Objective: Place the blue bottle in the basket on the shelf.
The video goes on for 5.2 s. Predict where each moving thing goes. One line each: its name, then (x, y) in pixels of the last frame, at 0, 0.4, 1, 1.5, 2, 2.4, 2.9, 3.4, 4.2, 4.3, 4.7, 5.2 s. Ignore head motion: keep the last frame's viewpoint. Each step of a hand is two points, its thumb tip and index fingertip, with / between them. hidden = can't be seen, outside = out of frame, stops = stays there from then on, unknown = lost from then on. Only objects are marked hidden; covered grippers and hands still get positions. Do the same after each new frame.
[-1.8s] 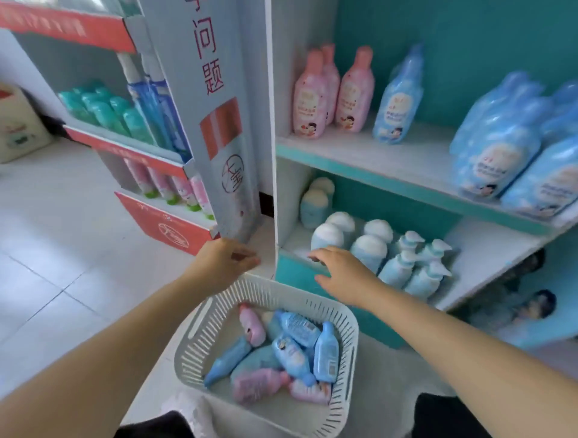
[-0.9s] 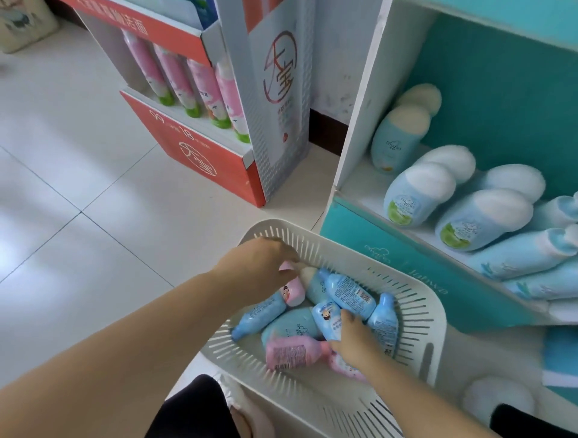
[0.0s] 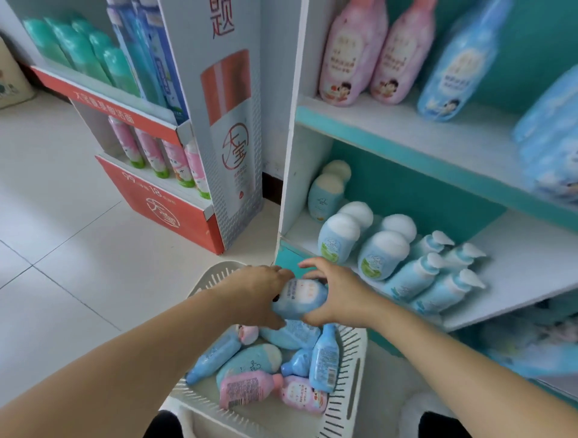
blue lotion bottle: (299, 298) (361, 209) (522, 63) (521, 82) (502, 113) stops
blue lotion bottle: (324, 360) (324, 360) (324, 360) (324, 360) (324, 360) (324, 360) (324, 360) (324, 360) (333, 364) (332, 353) (337, 317) (397, 246)
left hand: (288, 319)/(294, 275) (374, 239)/(344, 213) (542, 102)/(488, 76) (552, 116)/(511, 85) (502, 116)/(469, 80) (323, 296)/(310, 280) (329, 352)/(313, 340) (332, 368)/(310, 362) (336, 365)/(328, 369) (334, 353)/(330, 358) (346, 318)/(341, 318) (431, 274)/(394, 238)
right hand: (302, 321)/(295, 264) (373, 229)/(404, 173) (563, 152)/outside outside (514, 184)/(526, 142) (390, 259)/(384, 227) (367, 272)/(360, 249) (374, 271)/(369, 248) (366, 274)/(361, 252) (365, 272)/(361, 249) (348, 280)/(361, 262) (410, 253)/(412, 220)

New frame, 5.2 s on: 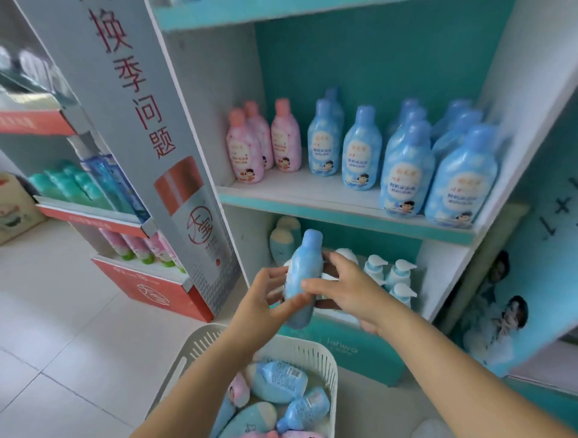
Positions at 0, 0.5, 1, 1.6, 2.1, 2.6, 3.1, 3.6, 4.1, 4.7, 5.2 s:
blue lotion bottle: (303, 278) (327, 182) (348, 152) (360, 169) stops
blue lotion bottle: (283, 376) (283, 376) (283, 376) (283, 376) (283, 376) (283, 376) (283, 376) (276, 378) (260, 360) (257, 278) (296, 141)
left hand: (312, 294)/(294, 273) (343, 202)/(328, 174) (370, 168)/(338, 149) (363, 186)/(325, 146) (245, 295)/(239, 273) (208, 360)/(210, 349) (199, 350)/(201, 341) (204, 346)/(204, 339) (231, 353)/(220, 357) (265, 273)/(251, 260) (321, 135)/(282, 120)
right hand: (301, 282)/(302, 257) (357, 205)/(361, 177) (389, 196)/(400, 164) (372, 211)/(367, 186) (299, 294)/(293, 274) (280, 359)/(275, 338) (275, 395)/(278, 359) (281, 396)/(280, 357) (253, 378)/(254, 362) (266, 301)/(265, 271) (331, 241)/(336, 213)

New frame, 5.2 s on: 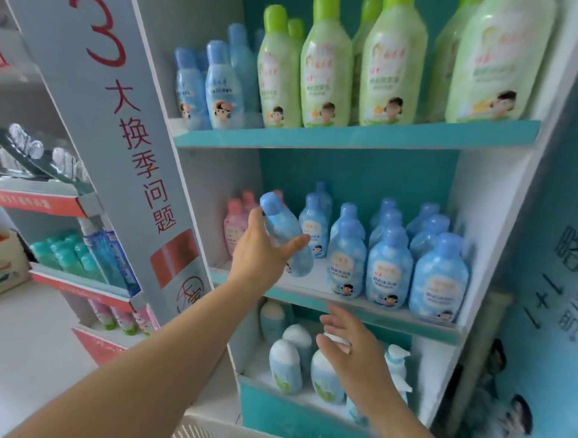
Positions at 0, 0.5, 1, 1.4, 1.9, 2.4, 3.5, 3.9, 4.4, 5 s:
blue lotion bottle: (286, 235) (310, 243) (311, 234) stops
blue lotion bottle: outside outside outside outside outside outside outside (252, 416) (262, 377) (286, 316)
blue lotion bottle: outside outside outside outside outside outside outside outside (179, 416) (179, 374)
left hand: (308, 234)/(274, 217) (327, 240)/(296, 216) (303, 233)/(277, 213) (199, 372)/(190, 364) outside outside outside (186, 403)/(178, 413) (191, 376)/(182, 372) (179, 357)/(173, 352)
right hand: (317, 336)/(322, 307) (331, 335)/(332, 309) (317, 338)/(315, 312) (272, 405)/(272, 374) outside outside outside outside/(242, 423) (235, 396)/(252, 360) (267, 327)/(288, 298)

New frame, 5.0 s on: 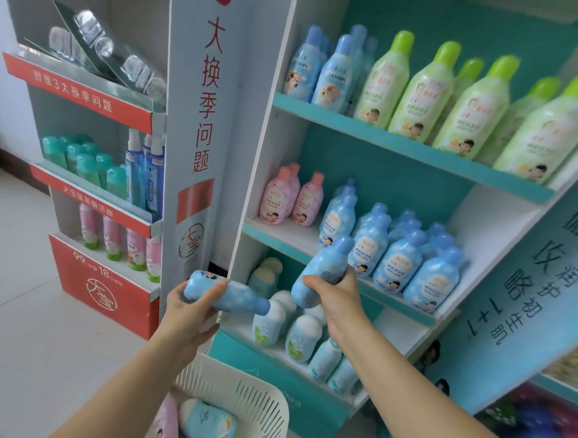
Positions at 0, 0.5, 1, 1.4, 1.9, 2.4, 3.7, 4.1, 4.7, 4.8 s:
blue lotion bottle: (322, 273) (295, 271) (312, 236) (331, 222) (334, 235) (336, 236) (355, 227) stops
blue lotion bottle: (226, 294) (205, 280) (209, 280) (213, 278) (222, 282) (230, 258) (320, 241) (374, 245) (390, 248) (388, 246)
left hand: (225, 281)/(207, 278) (198, 270)/(199, 272) (201, 269)/(204, 269) (208, 267)/(209, 267) (217, 271)/(217, 273) (218, 250)/(226, 250) (321, 255)/(300, 237) (379, 278)/(356, 233) (348, 273)/(339, 243) (361, 264)/(350, 235)
right hand: (305, 277)/(323, 261) (293, 258)/(287, 256) (305, 225)/(320, 216) (325, 220)/(339, 198) (339, 229)/(350, 202) (357, 213)/(342, 201) (367, 230)/(369, 216) (399, 229)/(400, 221) (397, 230)/(386, 211) (395, 228)/(384, 209)

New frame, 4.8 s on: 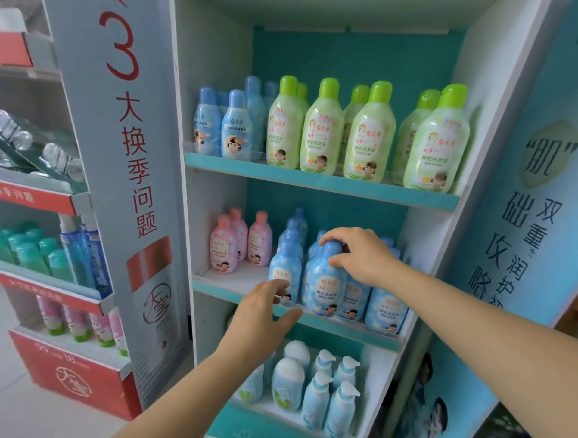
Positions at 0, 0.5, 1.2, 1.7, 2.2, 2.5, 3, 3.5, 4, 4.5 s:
blue lotion bottle: (326, 280) (326, 277) (321, 275) (319, 280) (318, 280) (316, 288) stops
left hand: (300, 306)/(287, 276) (327, 290)/(310, 276) (322, 285)/(305, 275) (316, 288)/(301, 281) (313, 268)/(298, 244) (320, 264)/(310, 239) (330, 256)/(331, 241) (327, 257)/(330, 241) (281, 259)/(280, 233) (271, 234)/(267, 222)
right hand: (329, 259)/(316, 242) (330, 257)/(318, 238) (324, 254)/(315, 235) (322, 261)/(312, 242) (325, 257)/(315, 241) (326, 258)/(313, 249) (354, 267)/(353, 253) (357, 261)/(348, 253) (341, 260)/(341, 236) (313, 239)/(318, 218)

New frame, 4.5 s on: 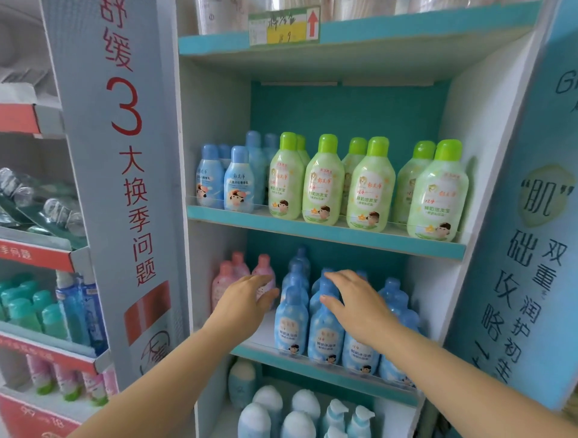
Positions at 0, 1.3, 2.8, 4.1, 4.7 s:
left hand: (276, 285)/(271, 270) outside outside outside outside
right hand: (319, 290)/(323, 265) outside outside outside outside

